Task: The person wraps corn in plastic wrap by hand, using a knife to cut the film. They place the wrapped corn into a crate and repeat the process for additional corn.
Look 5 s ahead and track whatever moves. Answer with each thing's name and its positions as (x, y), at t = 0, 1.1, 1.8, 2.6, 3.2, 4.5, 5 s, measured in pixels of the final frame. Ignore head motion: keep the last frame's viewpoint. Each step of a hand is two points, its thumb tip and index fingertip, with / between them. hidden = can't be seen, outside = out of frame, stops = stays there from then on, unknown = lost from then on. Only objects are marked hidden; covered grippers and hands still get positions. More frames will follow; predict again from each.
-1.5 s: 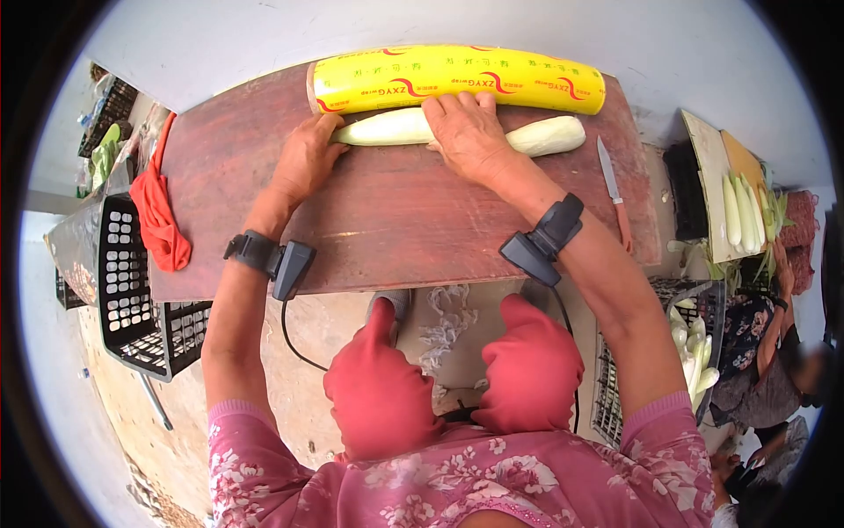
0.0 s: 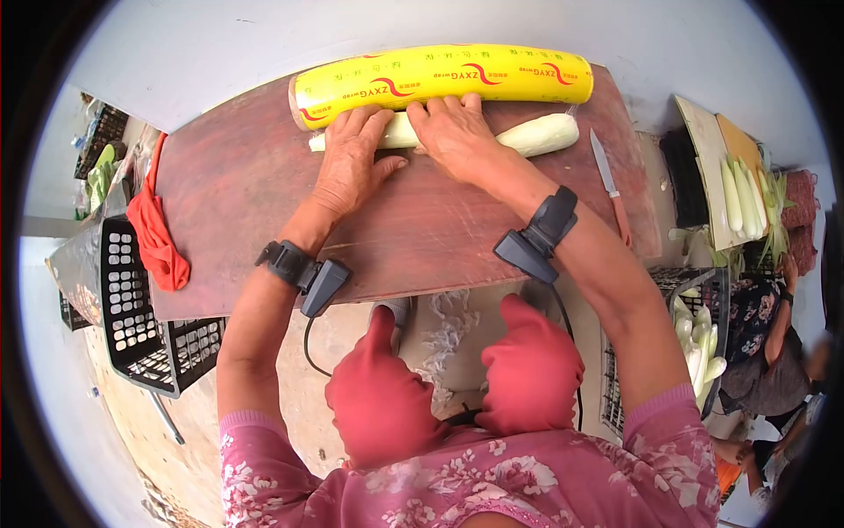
pale husked corn cob: (526, 139) (534, 154) (529, 142) (525, 130) (525, 125) (524, 121) (524, 130)
left hand: (396, 162)/(391, 114) (395, 149)/(393, 110) (394, 150)/(394, 112) (394, 151)/(393, 110) (394, 151)/(393, 110) (391, 145)/(393, 110) (381, 135)/(391, 110)
right hand: (426, 134)/(420, 119) (526, 172)/(518, 141) (519, 148)/(509, 134) (516, 111)/(516, 110) (510, 140)/(508, 130) (505, 132)/(493, 123) (511, 137)/(495, 125)

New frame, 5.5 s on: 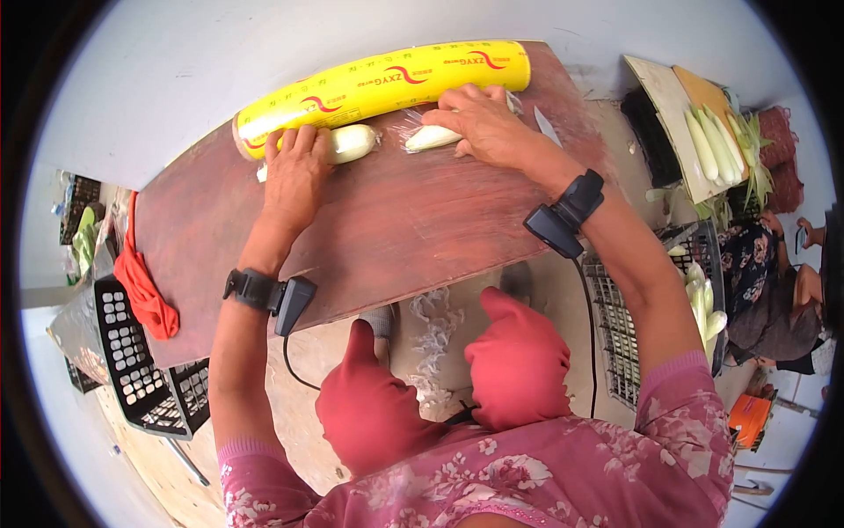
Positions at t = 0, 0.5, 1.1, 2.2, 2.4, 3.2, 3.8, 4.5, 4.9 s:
yellow plastic wrap roll: (384, 84) (384, 84) (380, 82) (384, 98) (384, 102) stops
pale husked corn cob: (320, 150) (321, 148) (318, 149) (315, 175) (315, 184) stops
pale husked corn cob: (462, 125) (458, 119) (461, 118) (474, 144) (473, 151) (468, 148) (470, 148) (469, 148) (480, 150)
left hand: (324, 164)/(326, 131) (333, 171)/(320, 129) (314, 166)/(317, 134) (300, 191)/(310, 164) (308, 200)/(315, 177) (305, 186)/(321, 157) (299, 197)/(310, 158) (405, 193)/(414, 149) (441, 179)/(445, 141)
right hand: (461, 150)/(434, 121) (453, 142)/(434, 112) (463, 127)/(442, 115) (479, 154)/(460, 137) (476, 163)/(460, 146) (472, 158)/(455, 146) (472, 154)/(455, 149) (470, 155)/(457, 151) (472, 160)/(454, 144)

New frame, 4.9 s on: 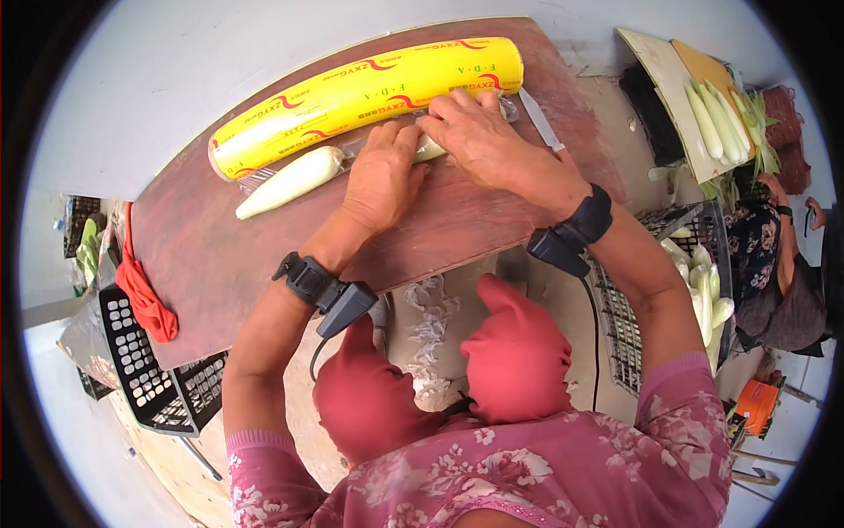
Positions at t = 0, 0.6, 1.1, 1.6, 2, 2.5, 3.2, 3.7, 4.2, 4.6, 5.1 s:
left hand: (418, 168)/(419, 128) (412, 170)/(420, 135) (413, 168)/(422, 138) (410, 170)/(419, 144) (410, 172)/(421, 148) (409, 172)/(423, 146) (410, 166)/(423, 152) (408, 174)/(425, 145) (409, 175)/(416, 143) (407, 173)/(415, 145) (366, 174)/(373, 151)
right hand: (450, 146)/(430, 131) (507, 104)/(506, 101) (507, 121)/(511, 119) (517, 145)/(517, 136) (515, 140)/(517, 134) (505, 134)/(511, 131) (479, 139)/(488, 134) (479, 114)/(477, 106) (477, 114)/(481, 103) (476, 117)/(485, 109) (477, 121)/(487, 114)

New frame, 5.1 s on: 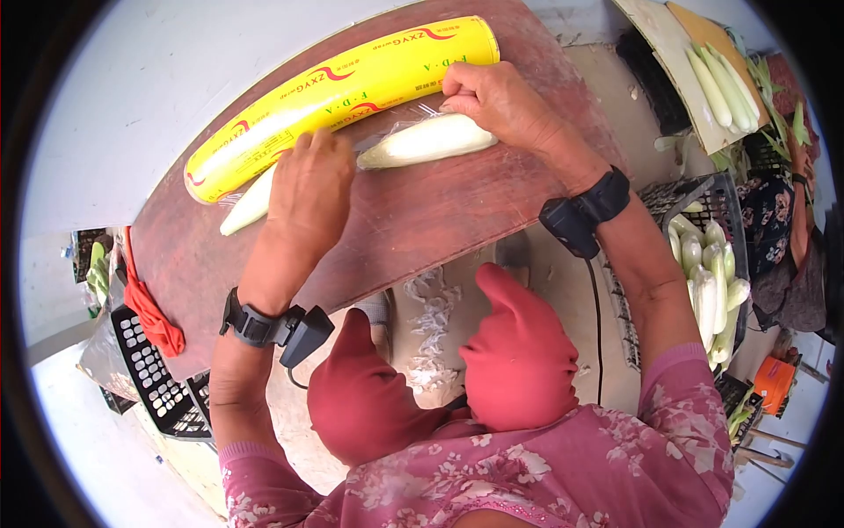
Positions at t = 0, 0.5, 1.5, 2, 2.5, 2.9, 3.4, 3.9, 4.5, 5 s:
left hand: (333, 177)/(338, 153) (443, 154)/(448, 112) (441, 158)/(449, 119) (439, 160)/(452, 121) (440, 162)/(453, 125) (438, 167)/(452, 129) (437, 165)/(453, 130) (436, 167)/(454, 131) (446, 167)/(456, 120) (444, 158)/(452, 109)
right hand: (446, 105)/(457, 96) (462, 78)/(462, 72) (490, 127)/(501, 124) (493, 108)/(501, 103) (497, 112)/(492, 104) (510, 127)/(502, 123) (509, 113)/(504, 118) (503, 86)/(499, 90) (498, 110)/(502, 106) (518, 127)/(497, 109)

